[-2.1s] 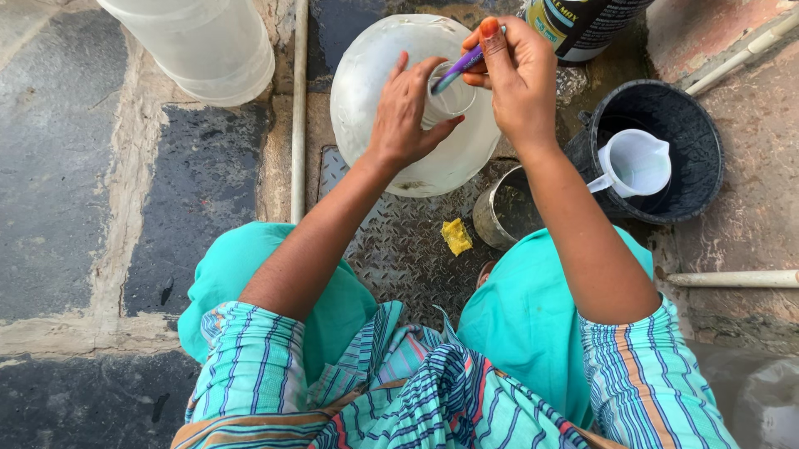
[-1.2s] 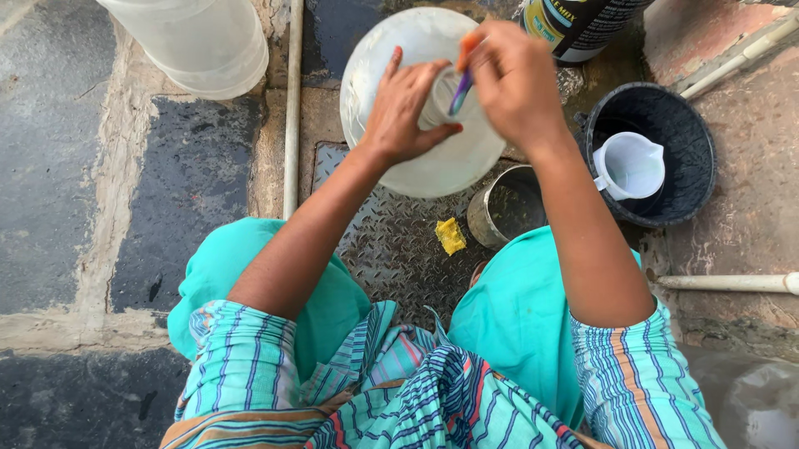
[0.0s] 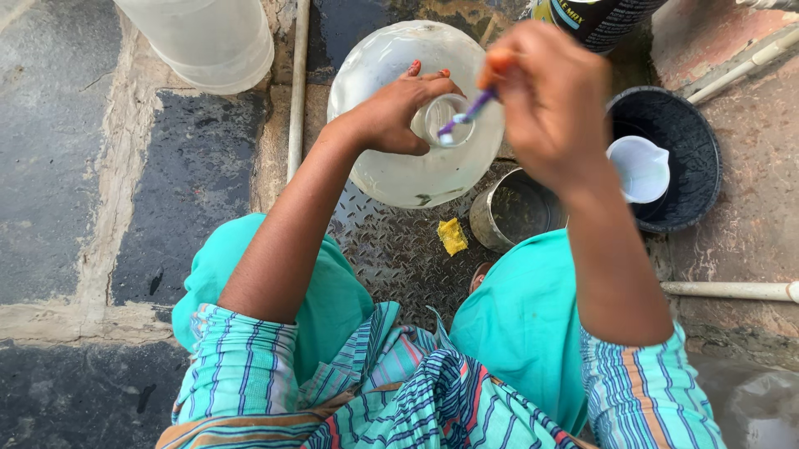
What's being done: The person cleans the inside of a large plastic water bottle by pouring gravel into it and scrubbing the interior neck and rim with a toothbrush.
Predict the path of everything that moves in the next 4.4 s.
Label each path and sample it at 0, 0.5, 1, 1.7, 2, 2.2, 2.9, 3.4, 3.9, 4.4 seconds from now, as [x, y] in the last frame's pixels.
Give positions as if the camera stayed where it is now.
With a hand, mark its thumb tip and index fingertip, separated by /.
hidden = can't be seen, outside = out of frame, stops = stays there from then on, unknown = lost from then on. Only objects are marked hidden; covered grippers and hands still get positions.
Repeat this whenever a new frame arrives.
purple toothbrush: [477, 105] [465, 124] [458, 92] [492, 108] [459, 96] [490, 104] [474, 107] [488, 101] [507, 121] [491, 82]
left hand: [422, 148]/[457, 93] [422, 142]/[454, 82] [457, 118]/[436, 54] [435, 141]/[454, 75] [457, 139]/[445, 60] [453, 130]/[446, 61] [440, 140]/[458, 69] [433, 141]/[450, 72] [422, 137]/[446, 71] [429, 138]/[446, 72]
right hand: [492, 59]/[486, 73] [477, 108]/[487, 112] [468, 57]/[464, 69] [527, 75]/[520, 90] [466, 62]/[465, 68] [515, 70]/[508, 80] [500, 85]/[499, 92] [519, 75]/[510, 81] [524, 74]/[514, 89] [537, 73]/[523, 58]

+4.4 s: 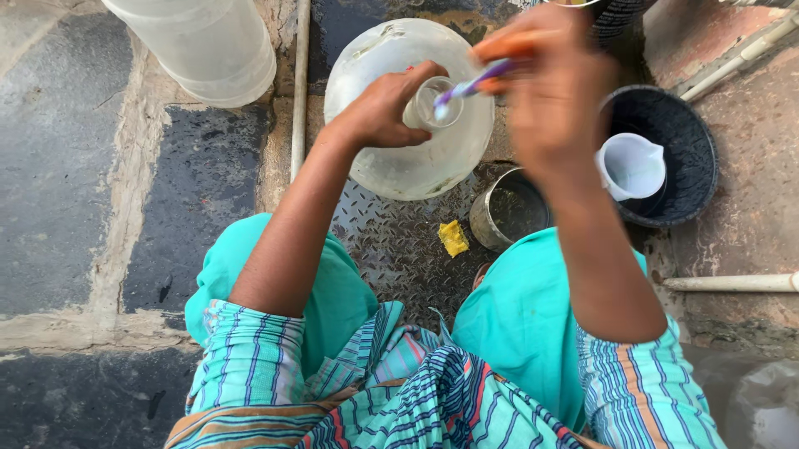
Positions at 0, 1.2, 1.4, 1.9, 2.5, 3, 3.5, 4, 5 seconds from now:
large translucent plastic water bottle: [411, 109] [402, 110] [400, 110] [398, 113] [402, 111] [400, 116] [403, 114] [404, 121] [397, 118]
purple toothbrush: [481, 80] [432, 108] [441, 98] [438, 104] [449, 98] [445, 98] [441, 96] [442, 111] [450, 101]
left hand: [427, 140]/[440, 74] [439, 138]/[435, 48] [444, 131]/[431, 61] [422, 141]/[434, 71] [444, 130]/[431, 66] [425, 137]/[436, 69] [448, 128]/[428, 57] [431, 145]/[440, 76] [418, 149]/[439, 84]
right hand: [525, 69]/[510, 56] [437, 87]/[433, 87] [452, 71]/[446, 74] [446, 74]/[438, 79] [462, 69]/[453, 76] [456, 64]/[448, 73] [447, 61]/[445, 70] [453, 79]/[446, 86] [485, 75]/[471, 83]

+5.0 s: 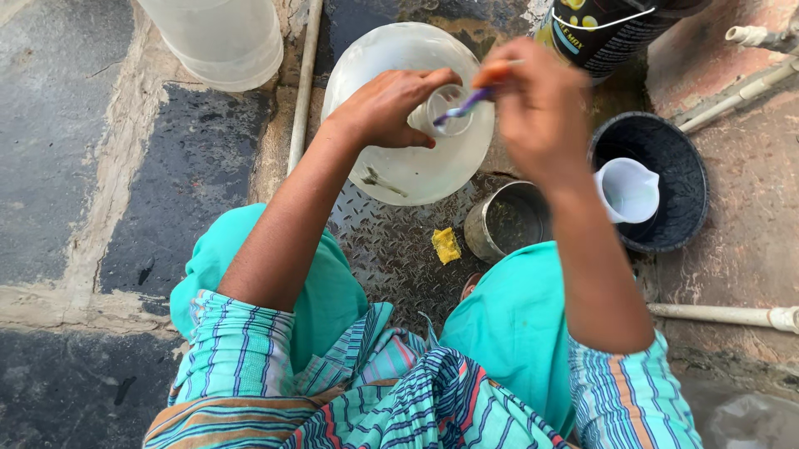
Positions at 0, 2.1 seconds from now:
large translucent plastic water bottle: [409, 114] [432, 134]
purple toothbrush: [471, 101] [472, 118]
left hand: [427, 147]/[455, 83] [433, 147]/[469, 109]
right hand: [508, 78]/[493, 84] [506, 97]/[493, 112]

